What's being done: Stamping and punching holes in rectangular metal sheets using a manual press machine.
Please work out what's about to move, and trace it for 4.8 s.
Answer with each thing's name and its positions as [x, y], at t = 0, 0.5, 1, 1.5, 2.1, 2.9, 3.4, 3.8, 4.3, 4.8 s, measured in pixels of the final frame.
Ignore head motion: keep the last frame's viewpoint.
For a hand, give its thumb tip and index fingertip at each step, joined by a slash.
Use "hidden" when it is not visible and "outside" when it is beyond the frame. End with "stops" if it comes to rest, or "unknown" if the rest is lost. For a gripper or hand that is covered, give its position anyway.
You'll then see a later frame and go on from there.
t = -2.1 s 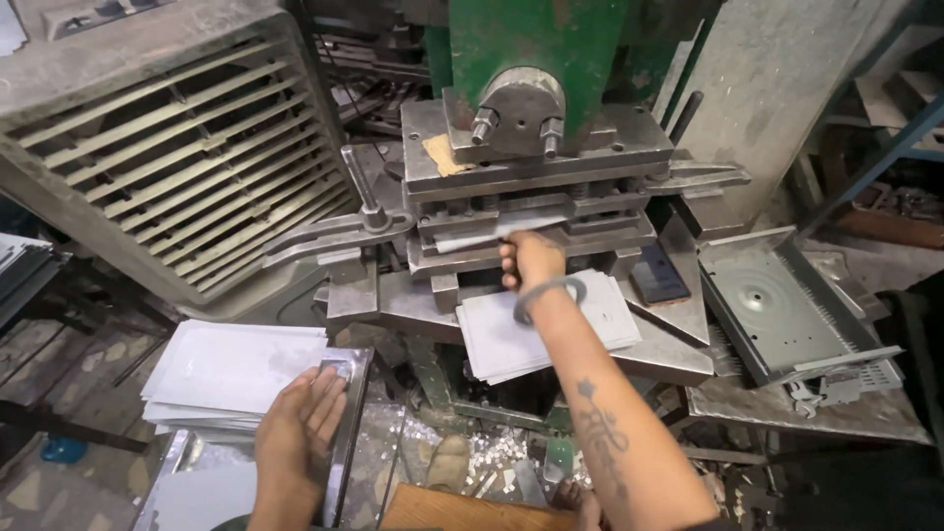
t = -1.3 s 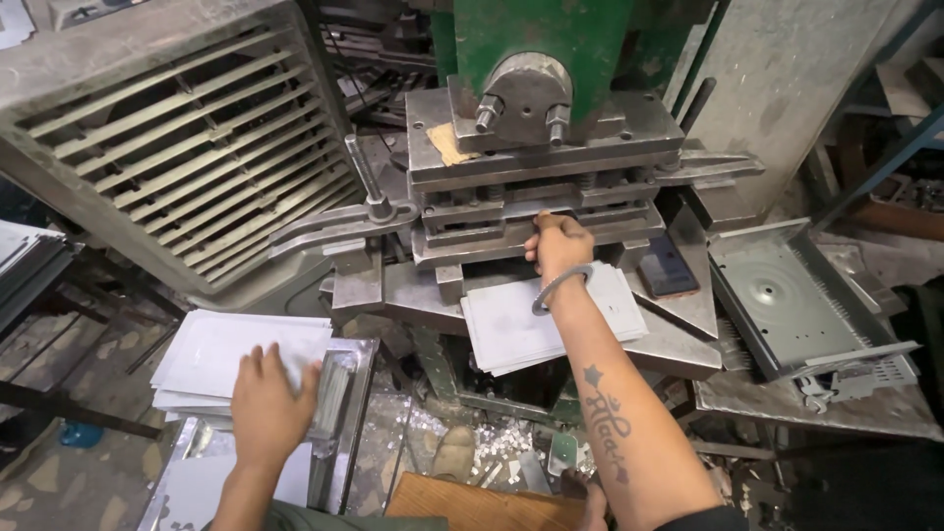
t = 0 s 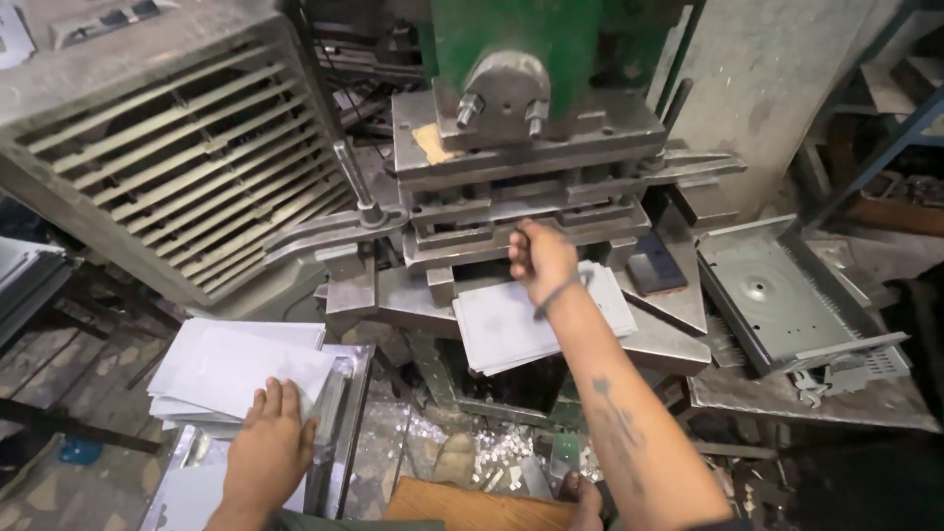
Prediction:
rectangular grey metal sheet: [519, 211] [542, 296] [543, 316] stops
rectangular grey metal sheet: [240, 370] [237, 365] [501, 272] [505, 221] [505, 216] [517, 235] [513, 236] [525, 217] stops
left hand: [311, 422]/[285, 383] [281, 411]/[268, 378] [412, 292]/[420, 285] [397, 297]/[411, 290] [284, 311]/[292, 299] [322, 369]/[270, 338] stops
right hand: [529, 223]/[520, 222] [547, 333]/[544, 338] [514, 331]/[509, 306] [507, 233]/[502, 234] [508, 223]/[501, 218] [520, 259]/[514, 260] [513, 255]/[513, 253] [522, 230]/[514, 225] [535, 218]/[523, 215] [538, 219]/[522, 230]

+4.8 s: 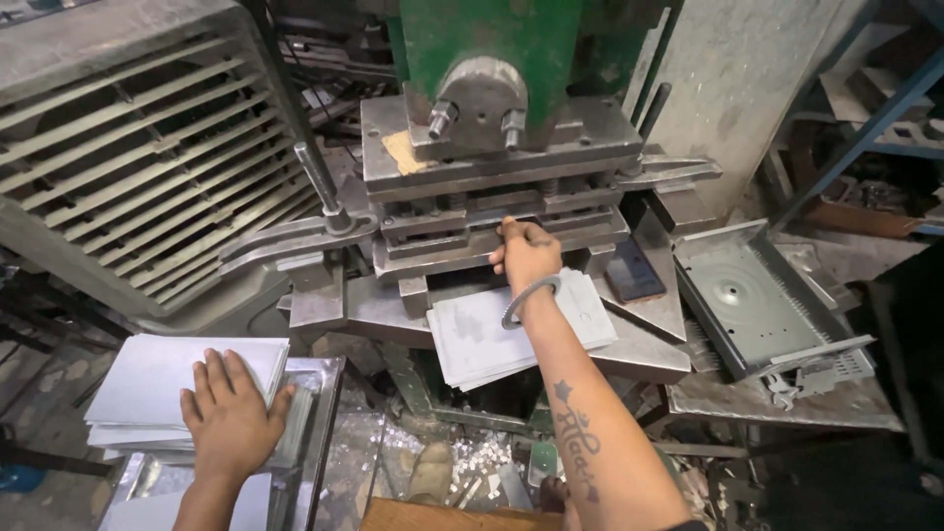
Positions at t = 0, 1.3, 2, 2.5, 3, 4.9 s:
rectangular grey metal sheet: [496, 215] [500, 226] [496, 319] [502, 306] [519, 335] [519, 335]
left hand: [286, 383]/[225, 354] [283, 383]/[220, 355] [278, 402]/[220, 367] [274, 395]/[218, 362] [275, 395]/[218, 360] [271, 388]/[214, 349]
right hand: [513, 221]/[496, 232] [494, 227]/[484, 235] [508, 341]/[508, 341] [495, 345]/[504, 321] [474, 378]/[497, 320] unknown

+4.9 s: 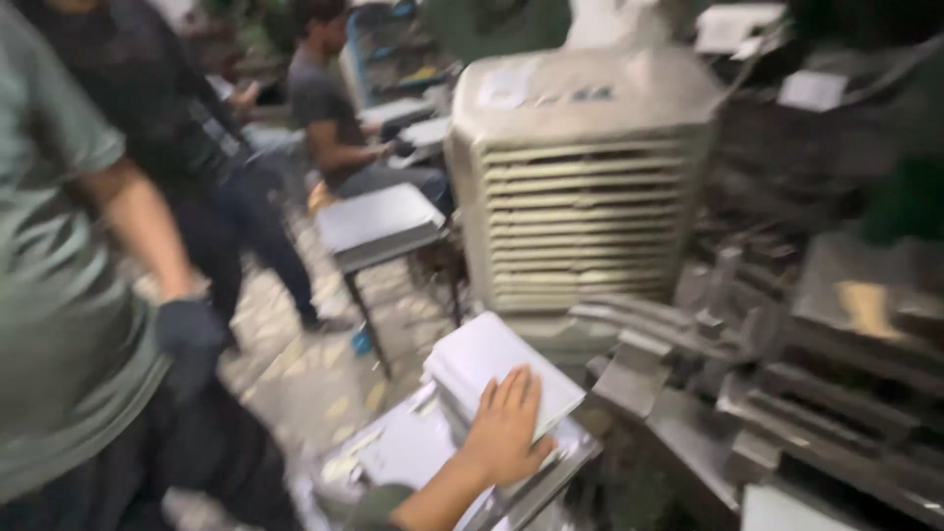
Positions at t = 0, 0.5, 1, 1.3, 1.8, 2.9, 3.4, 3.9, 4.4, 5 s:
rectangular grey metal sheet: [504, 372] [504, 372] [504, 372] [504, 372] [504, 372] [519, 418] [520, 341] [493, 404] [482, 394] [494, 406]
left hand: [548, 442]/[533, 378] [554, 445]/[535, 387] [548, 452]/[529, 393] [561, 447]/[546, 389] [522, 442]/[508, 383] [541, 492]/[540, 441] [484, 348]/[480, 349] [498, 489]/[502, 432] [459, 443]/[504, 412] [482, 482]/[508, 435]

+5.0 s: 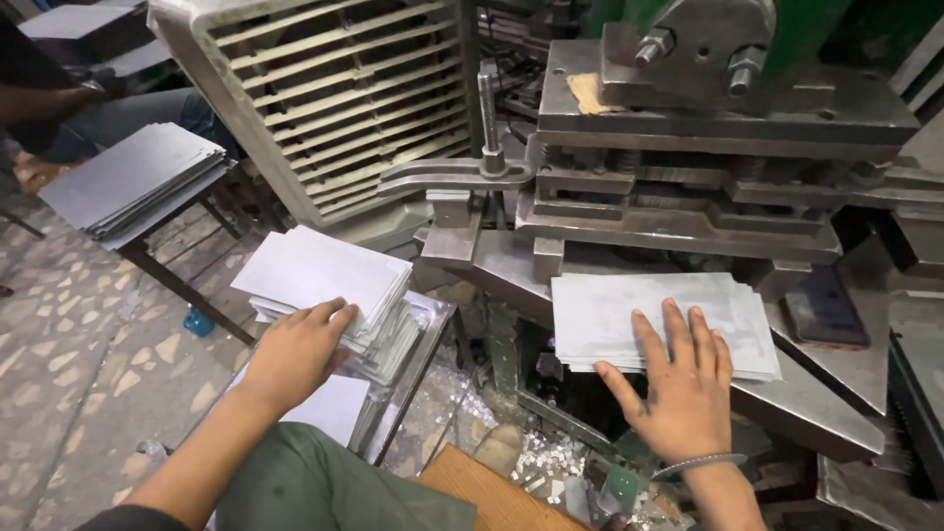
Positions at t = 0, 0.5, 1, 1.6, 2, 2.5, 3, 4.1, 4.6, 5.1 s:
left hand: [341, 353]/[348, 303] [320, 333]/[345, 294] [313, 322]/[336, 286] [318, 334]/[353, 290] [319, 337]/[372, 292] [315, 339]/[373, 292] [311, 338]/[372, 292] [329, 340]/[364, 291] [324, 339]/[354, 290] [330, 343]/[358, 296]

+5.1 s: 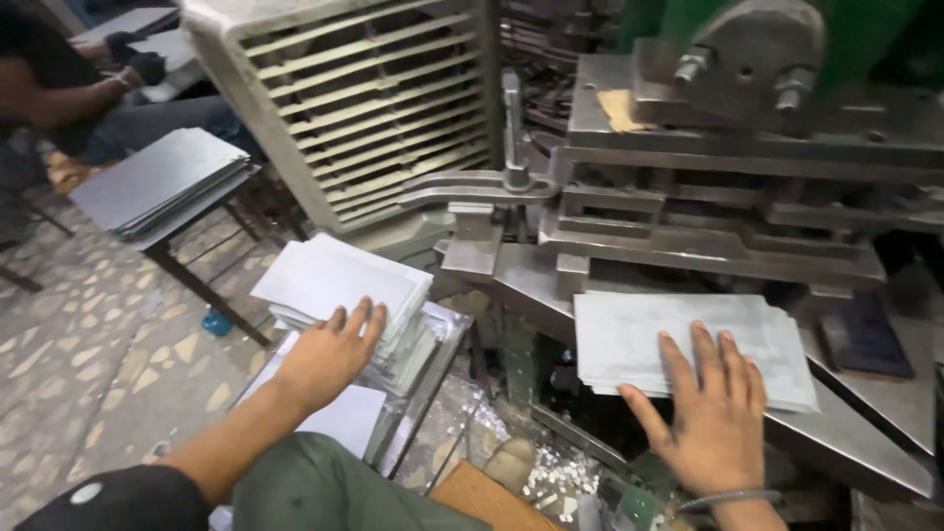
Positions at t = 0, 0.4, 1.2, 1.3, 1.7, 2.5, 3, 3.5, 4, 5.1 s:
rectangular grey metal sheet: [338, 283] [338, 283] [338, 283] [338, 283] [334, 277] [346, 290] [599, 326] [708, 235] [728, 213] [726, 216]
left hand: [348, 347]/[376, 301] [353, 344]/[378, 298] [355, 333]/[374, 294] [355, 331]/[373, 292] [343, 336]/[362, 290] [332, 310]/[335, 273] [491, 274]/[492, 272] [593, 234]/[599, 238] [510, 296]/[519, 288] [383, 364]/[370, 332]
right hand: [628, 390]/[665, 336] [628, 393]/[669, 338] [629, 389]/[666, 337] [629, 389]/[666, 337] [628, 391]/[667, 338] [628, 386]/[668, 334] [657, 418]/[658, 389] [716, 264]/[697, 265] [731, 222]/[719, 220] [748, 220]/[721, 227]

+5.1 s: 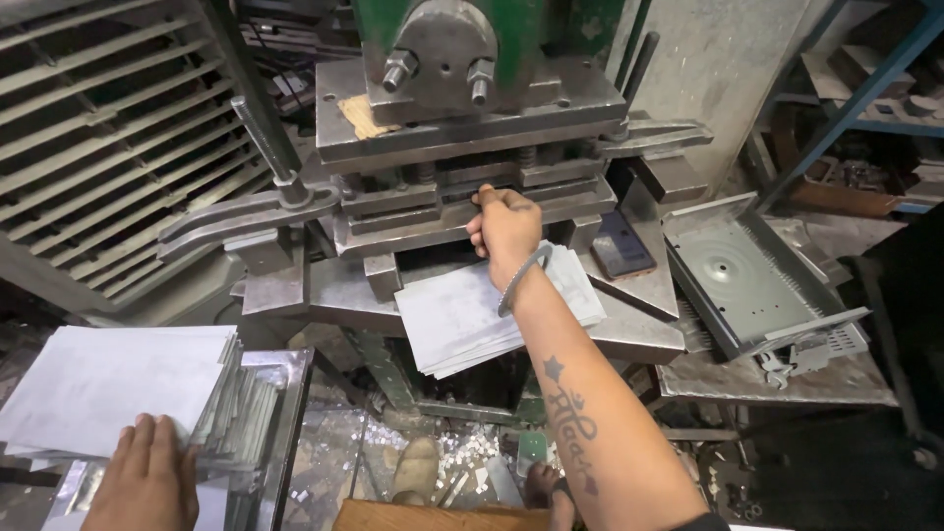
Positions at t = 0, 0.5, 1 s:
rectangular grey metal sheet: [475, 189] [471, 186] [502, 301]
rectangular grey metal sheet: [112, 388] [106, 400] [108, 334]
left hand: [192, 454]/[165, 425] [185, 460]/[168, 433] outside/[57, 374]
right hand: [490, 188]/[474, 199] [492, 193]/[481, 194] [518, 337]/[509, 358]

